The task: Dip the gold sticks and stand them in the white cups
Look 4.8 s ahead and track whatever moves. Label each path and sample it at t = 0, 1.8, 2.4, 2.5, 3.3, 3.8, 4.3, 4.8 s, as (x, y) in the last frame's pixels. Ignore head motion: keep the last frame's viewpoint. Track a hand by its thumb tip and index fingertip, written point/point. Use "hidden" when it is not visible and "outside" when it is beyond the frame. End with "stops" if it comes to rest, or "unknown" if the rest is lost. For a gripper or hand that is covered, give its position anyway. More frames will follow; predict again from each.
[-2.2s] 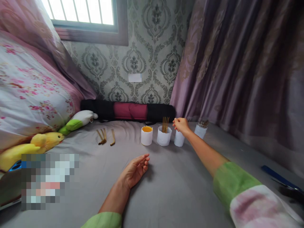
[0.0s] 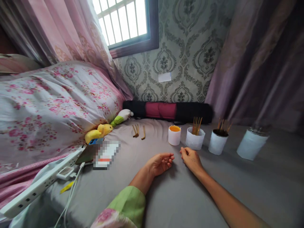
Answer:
left hand: (171, 154)/(172, 154) (145, 138)/(145, 138) (144, 138)/(143, 137) (144, 137)/(143, 137) (144, 137)/(144, 137) (143, 137)/(143, 137) (147, 135)/(147, 134) (150, 131)/(151, 132)

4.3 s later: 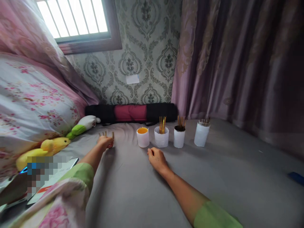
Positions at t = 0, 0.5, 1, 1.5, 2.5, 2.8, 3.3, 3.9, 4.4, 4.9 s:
gold stick: hidden (115, 137) (119, 139) (124, 139) (133, 138) (139, 138) (145, 141) (145, 143) (147, 143) (146, 146)
left hand: (114, 141)/(113, 140) (117, 137)/(119, 138) (123, 143)/(123, 140) (129, 145)/(130, 144) (138, 157)/(141, 154) (140, 160)/(145, 156) (142, 162)/(147, 163) (145, 162)/(148, 163) (144, 163)/(147, 162) (106, 165)/(109, 163)
right hand: (149, 150)/(148, 154) (149, 149)/(148, 154) (149, 149)/(148, 154) (149, 149)/(148, 154) (145, 147)/(144, 151) (146, 145)/(144, 148) (145, 144)/(143, 148) (143, 147)/(144, 151) (144, 147)/(144, 150) (143, 150)/(143, 153)

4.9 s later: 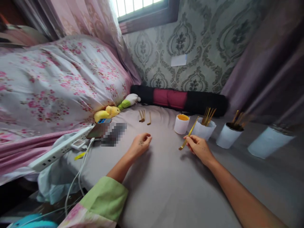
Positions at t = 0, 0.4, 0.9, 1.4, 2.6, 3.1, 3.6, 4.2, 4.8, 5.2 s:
gold stick: (189, 134) (188, 135) (187, 136) (192, 137) (196, 142) (200, 142) (220, 130) (227, 113) (221, 116) (218, 119)
left hand: (152, 138)/(152, 137) (115, 137)/(118, 133) (148, 139)/(151, 137) (181, 147)/(184, 149) (189, 158)/(190, 154) (189, 157)/(190, 154) (182, 149)/(185, 149) stops
right hand: (187, 137)/(184, 139) (185, 138)/(183, 140) (186, 137)/(184, 139) (192, 135)/(189, 137) (202, 126)/(198, 130) (215, 121)/(213, 126) (244, 110)/(240, 114) (250, 94)/(246, 99) (231, 100)/(228, 104) (226, 104)/(222, 108)

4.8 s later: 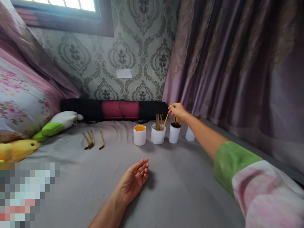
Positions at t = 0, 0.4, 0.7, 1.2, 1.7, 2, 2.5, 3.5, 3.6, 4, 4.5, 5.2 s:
gold stick: (166, 119) (165, 122) (163, 124) (162, 125) (162, 125) hidden hidden hidden hidden hidden hidden hidden
left hand: (144, 162)/(147, 160) (145, 163)/(148, 160) (145, 162)/(147, 159) (145, 162)/(147, 160) (145, 162)/(147, 160) (145, 162)/(147, 160) (145, 162)/(147, 160) (145, 162)/(147, 160) (144, 162)/(147, 160) (144, 162)/(147, 160) (144, 162)/(146, 160) (123, 153)/(123, 153)
right hand: (169, 106)/(168, 109) (167, 109)/(166, 113) (164, 112)/(164, 116) (163, 115)/(163, 118) (163, 115)/(162, 119) (163, 115)/(163, 119) (165, 113)/(164, 118) (160, 127)/(159, 130) (158, 132)/(157, 134) (150, 146)/(149, 152) (151, 148)/(150, 154) (151, 149)/(150, 155)

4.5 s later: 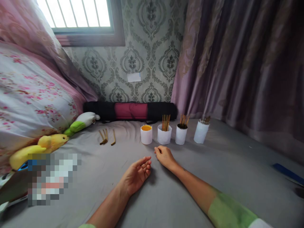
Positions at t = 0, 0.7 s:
left hand: (147, 159)/(150, 158) (130, 150)/(130, 150)

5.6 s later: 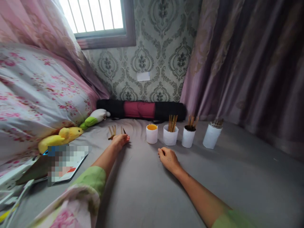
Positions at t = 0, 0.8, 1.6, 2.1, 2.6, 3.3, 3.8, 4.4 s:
gold stick: (124, 132) (128, 136) (135, 136) (139, 135) (142, 131) (152, 132) (158, 142) (161, 145)
left hand: (128, 136)/(127, 134) (132, 142)/(133, 139) (142, 146)/(142, 144) (145, 149)/(146, 146) (145, 150)/(147, 146) (144, 151)/(147, 147) (146, 155)/(150, 150) (147, 156)/(150, 154)
right hand: (160, 149)/(158, 155) (159, 149)/(158, 154) (159, 149)/(158, 154) (159, 149)/(158, 154) (159, 149)/(157, 153) (158, 148)/(155, 149) stops

